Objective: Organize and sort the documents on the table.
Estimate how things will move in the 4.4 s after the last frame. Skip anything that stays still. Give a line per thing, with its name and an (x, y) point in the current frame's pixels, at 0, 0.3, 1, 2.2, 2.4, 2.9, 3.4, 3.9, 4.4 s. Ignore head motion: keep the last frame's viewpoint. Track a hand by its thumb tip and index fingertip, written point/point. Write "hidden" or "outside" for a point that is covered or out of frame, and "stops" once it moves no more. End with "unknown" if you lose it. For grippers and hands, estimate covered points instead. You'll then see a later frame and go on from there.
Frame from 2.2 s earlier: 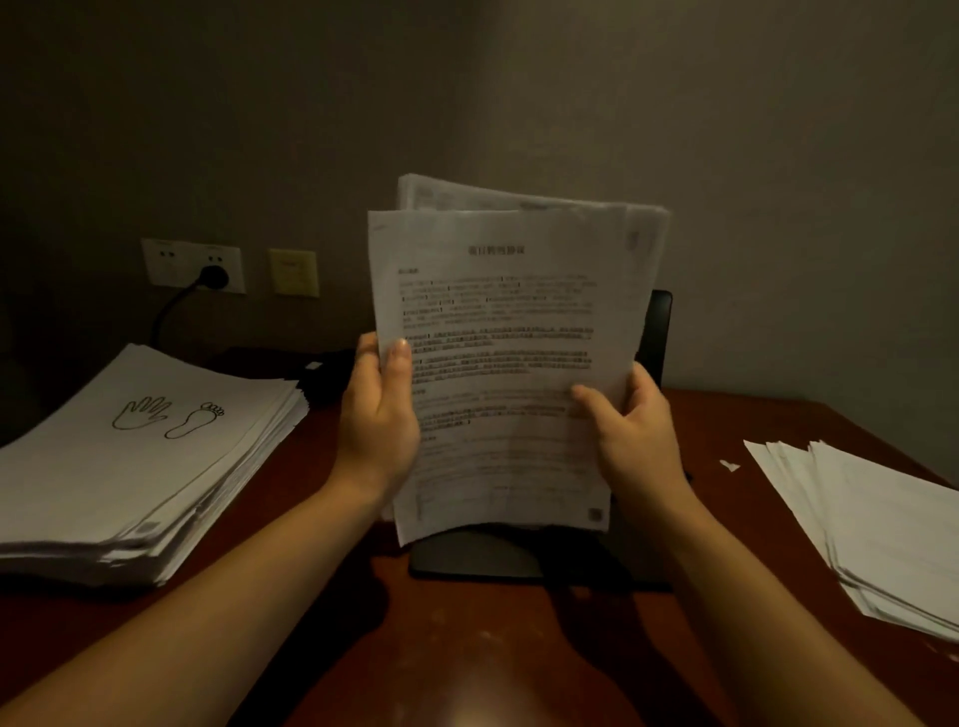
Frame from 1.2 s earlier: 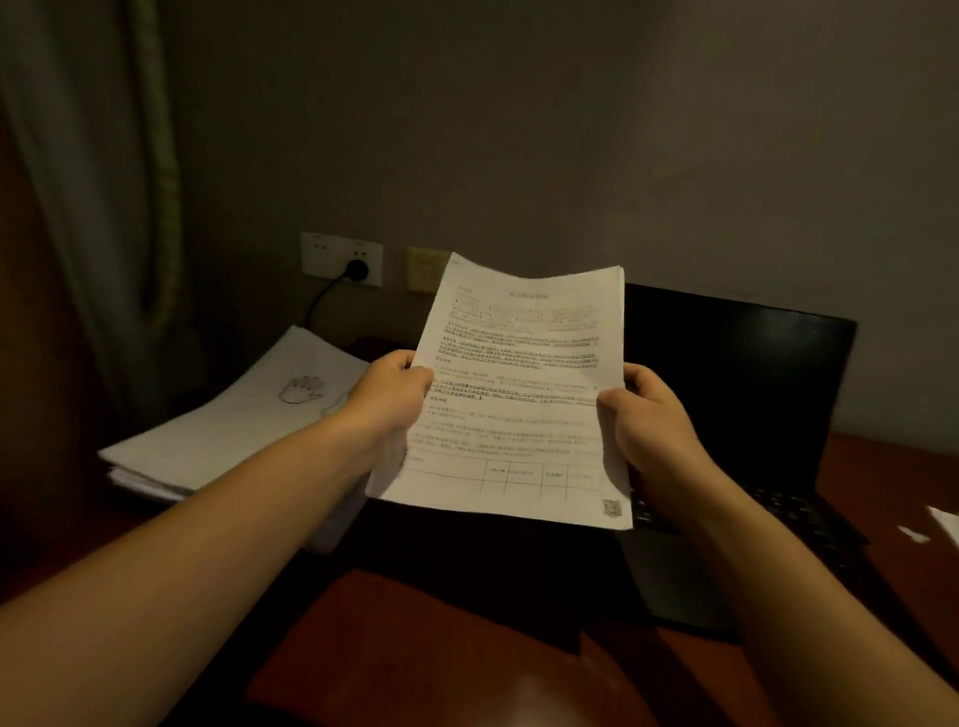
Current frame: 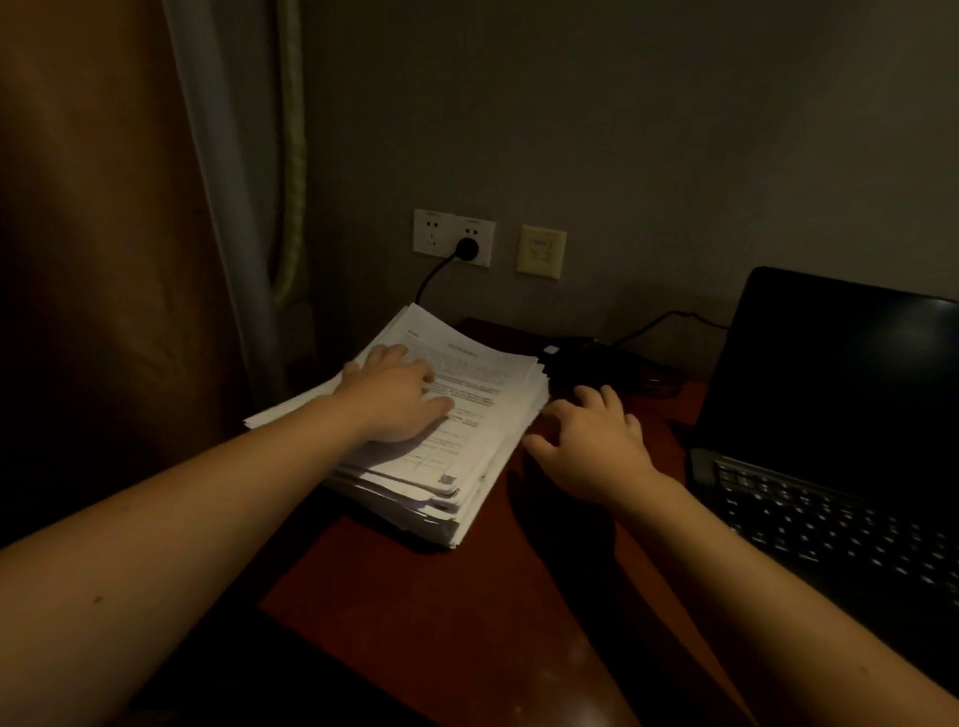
sheaf of printed text pages: (437, 402) (475, 413) stops
left hand: (453, 397)/(434, 369) (637, 452)/(611, 400) outside outside outside outside (713, 514)/(759, 454) (788, 622)/(784, 547) (796, 616)/(826, 542)
right hand: (525, 428)/(545, 398) (680, 469)/(701, 426) outside outside outside outside (891, 642)/(866, 571) (890, 610)/(874, 571) (910, 643)/(884, 608)

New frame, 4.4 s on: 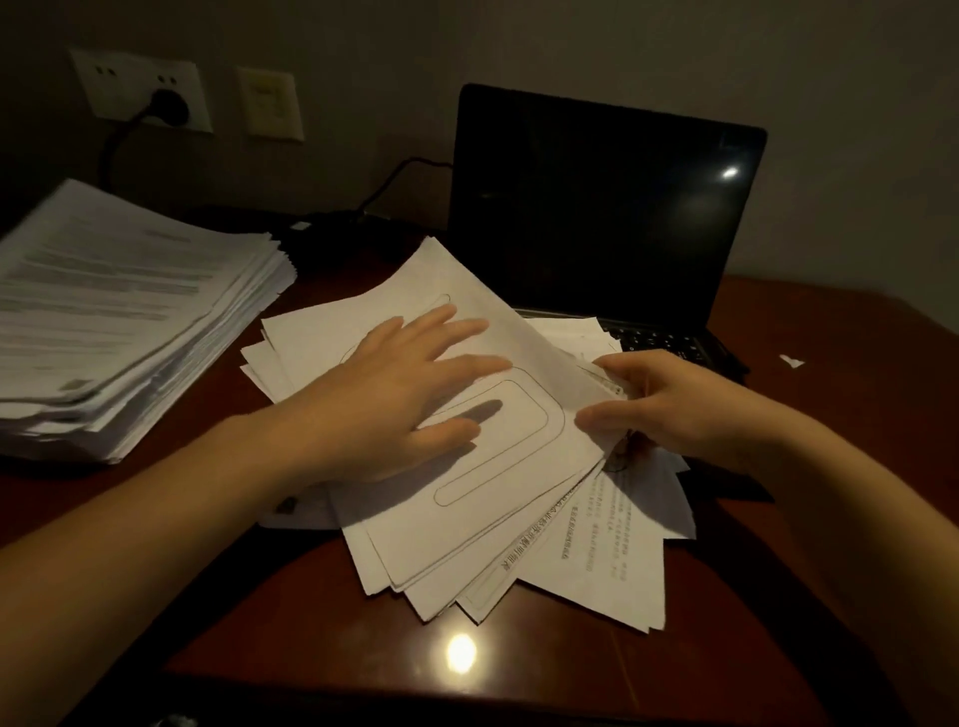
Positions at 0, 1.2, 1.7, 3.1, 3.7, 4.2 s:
left hand: (481, 422)/(511, 350) (507, 428)/(512, 378) (551, 484)/(544, 427) (507, 586)/(525, 485) (505, 589)/(523, 490) (475, 476)/(473, 474)
right hand: (575, 417)/(564, 396) (585, 422)/(582, 396) (559, 512)/(586, 399) (552, 502)/(598, 394) (552, 515)/(592, 392) (579, 490)/(597, 424)

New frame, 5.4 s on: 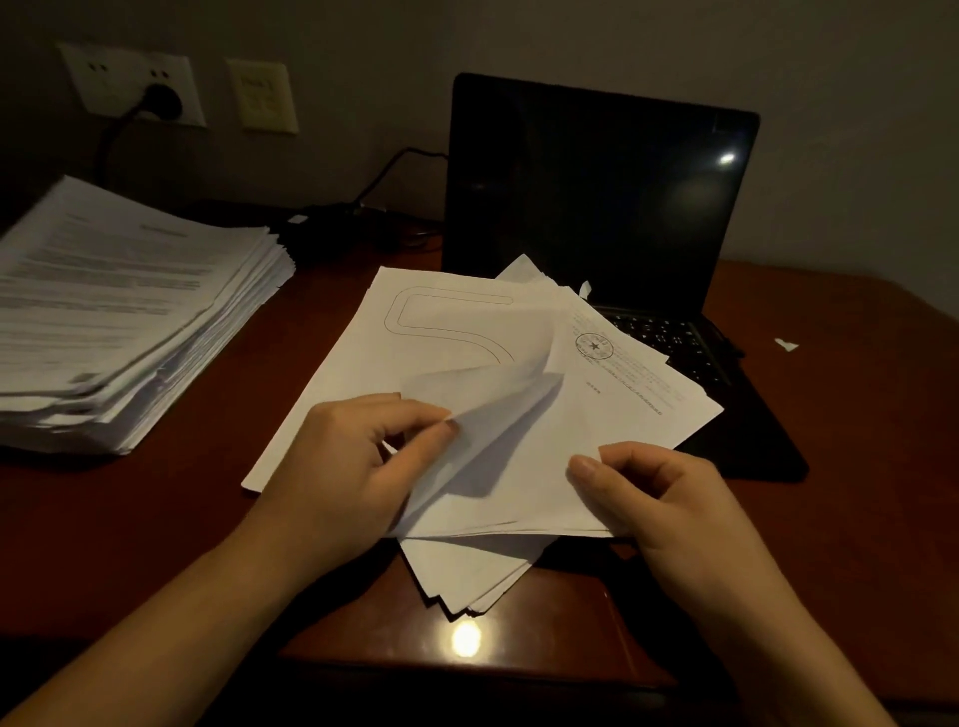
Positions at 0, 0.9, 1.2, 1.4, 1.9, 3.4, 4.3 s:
sheaf with red-stamped table page: hidden hidden hidden hidden hidden (516, 469) (502, 500)
left hand: (463, 431)/(468, 422) (468, 450)/(511, 359) (482, 478)/(544, 417) (499, 479)/(505, 351) (498, 556)/(513, 465) (452, 427)/(464, 374) (478, 450)/(467, 447)
right hand: (569, 457)/(563, 499) (586, 480)/(568, 427) (575, 493)/(551, 424) (572, 493)/(567, 395) (551, 485)/(586, 376) (562, 482)/(593, 385) (603, 382)/(623, 346)

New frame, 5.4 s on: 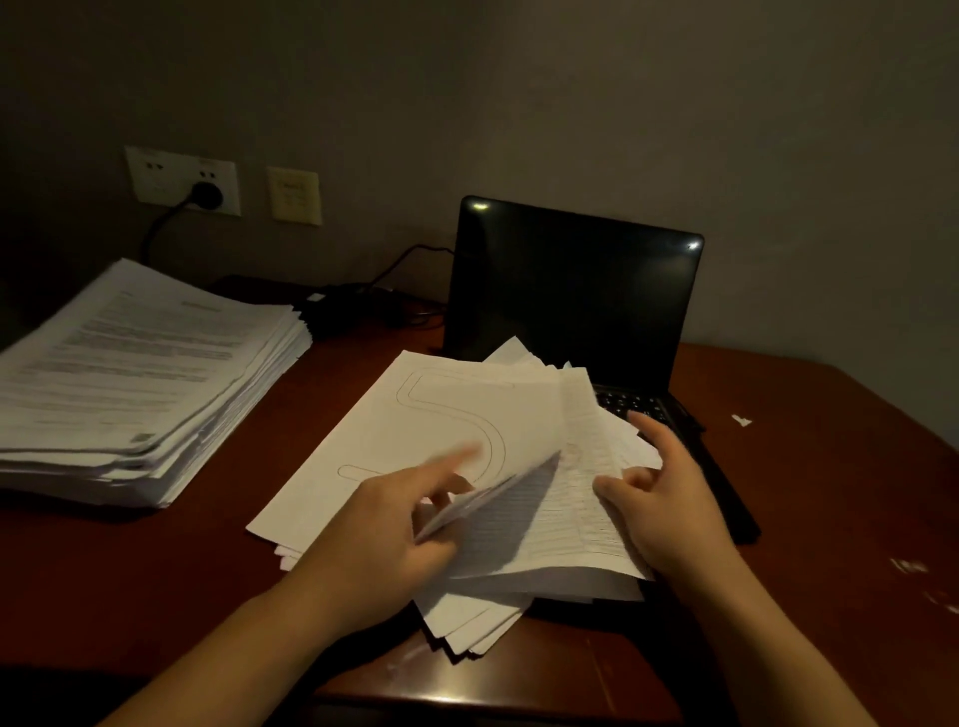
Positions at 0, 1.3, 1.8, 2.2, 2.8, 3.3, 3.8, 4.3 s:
loose stack of white papers: (465, 487) (483, 513) (508, 509) stops
sheaf with red-stamped table page: (547, 502) (551, 439) (529, 464) (525, 474) (528, 433) (540, 306) (536, 331) (506, 354)
left hand: (468, 528)/(491, 446) (378, 439)/(381, 449) (459, 422)/(430, 441) (481, 435)/(476, 407) (486, 429)/(494, 393) (469, 296)/(482, 294) (486, 329)/(484, 308) (432, 334)/(436, 327)
right hand: (598, 479)/(630, 410) (660, 398)/(709, 346) (602, 492)/(649, 403) (581, 511)/(630, 404) (610, 462)/(670, 395) (626, 307)/(632, 275) (607, 318)/(633, 282) (571, 333)/(572, 312)

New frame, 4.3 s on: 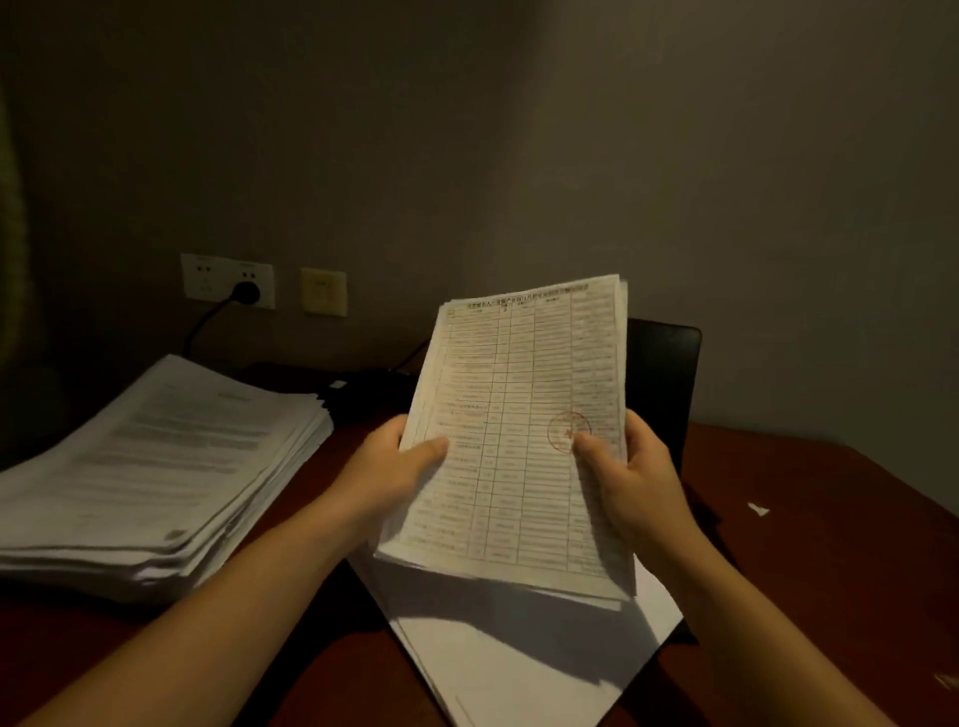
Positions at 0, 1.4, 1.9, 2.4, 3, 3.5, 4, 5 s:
loose stack of white papers: (517, 637) (517, 637) (526, 607) (524, 613) (476, 591) (468, 593) stops
sheaf with red-stamped table page: (517, 442) (174, 441) stops
sheaf with black-stamped page: hidden (530, 546) (536, 589) (527, 595) (485, 578) (478, 577) stops
left hand: (446, 433)/(450, 425) (258, 430)/(271, 409) (471, 523)/(438, 477) (466, 538)/(458, 528) (557, 685)/(550, 584) (545, 651)/(541, 575) (503, 641)/(535, 601) (491, 616)/(500, 626)
right hand: (576, 433)/(577, 412) (290, 491)/(306, 478) (536, 591)/(530, 569) (560, 643)/(535, 576) (590, 658)/(601, 569) (564, 629)/(595, 542) (576, 649)/(605, 545) (571, 674)/(597, 543)

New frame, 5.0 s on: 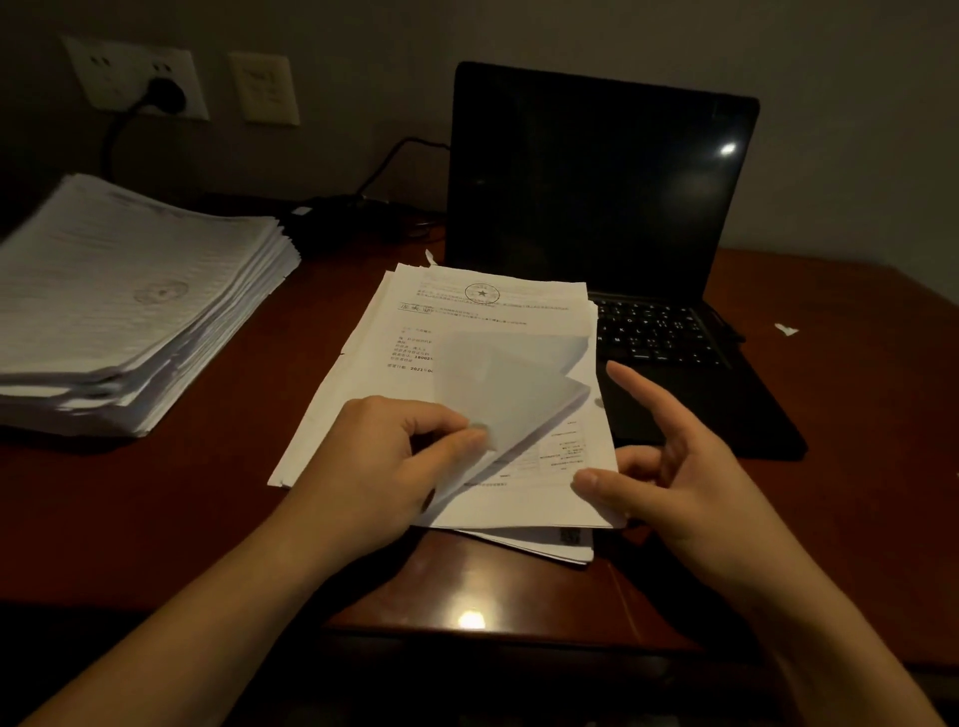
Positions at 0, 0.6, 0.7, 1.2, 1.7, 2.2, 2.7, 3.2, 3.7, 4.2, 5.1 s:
loose stack of white papers: (457, 412) (457, 413) (458, 411) (454, 412) (456, 410) (457, 411) (454, 411) (455, 409) (459, 414) (453, 468) (453, 468)
sheaf with black-stamped page: (465, 397) (467, 398) (468, 396) (465, 397) (467, 395) (468, 397) (464, 398) (462, 396) (473, 385) (545, 333) (516, 152)
left hand: (486, 430)/(496, 441) (468, 425)/(504, 351) (504, 464)/(525, 421) (464, 429)/(492, 336) (516, 519)/(527, 460) (491, 460)/(511, 444) (471, 432)/(476, 420) (523, 486)/(518, 431) (485, 416)/(490, 342) (463, 351)/(460, 284) (378, 184)/(384, 153)
right hand: (577, 483)/(612, 352) (577, 478)/(610, 353) (566, 472)/(606, 352) (581, 483)/(617, 349) (562, 469)/(610, 354) (611, 444)/(620, 356) (580, 469)/(610, 359) (569, 445)/(611, 362) (620, 336)/(646, 307) (632, 325)/(721, 231) (614, 188)/(632, 145)

